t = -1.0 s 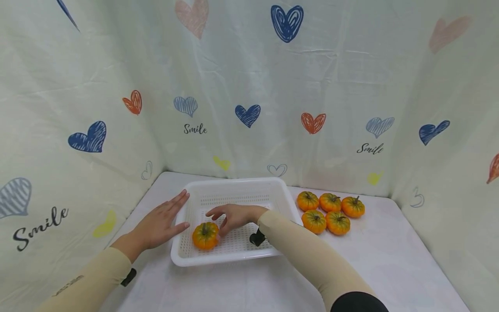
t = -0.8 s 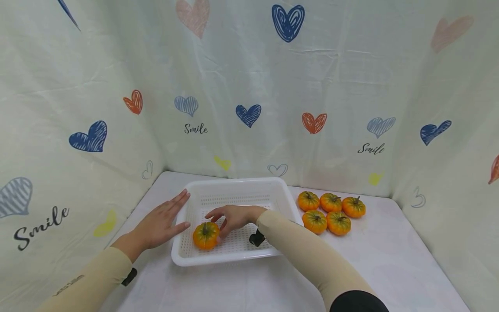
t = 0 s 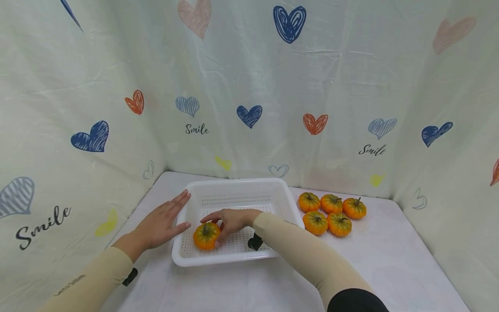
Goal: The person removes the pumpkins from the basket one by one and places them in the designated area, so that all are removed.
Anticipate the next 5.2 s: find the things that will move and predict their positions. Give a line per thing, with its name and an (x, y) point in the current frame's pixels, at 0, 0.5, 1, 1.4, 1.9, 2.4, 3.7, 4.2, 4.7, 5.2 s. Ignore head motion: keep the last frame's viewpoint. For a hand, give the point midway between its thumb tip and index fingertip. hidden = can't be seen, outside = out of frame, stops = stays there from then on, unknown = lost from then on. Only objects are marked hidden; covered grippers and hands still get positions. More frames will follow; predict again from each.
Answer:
small orange pumpkin: (207, 236) (209, 229) (224, 208) (251, 194) (292, 188) (331, 200) (366, 219) (368, 223) (367, 226) (365, 228)
right hand: (204, 237) (205, 230) (220, 210) (247, 194) (290, 189) (331, 200) (368, 220) (370, 225) stops

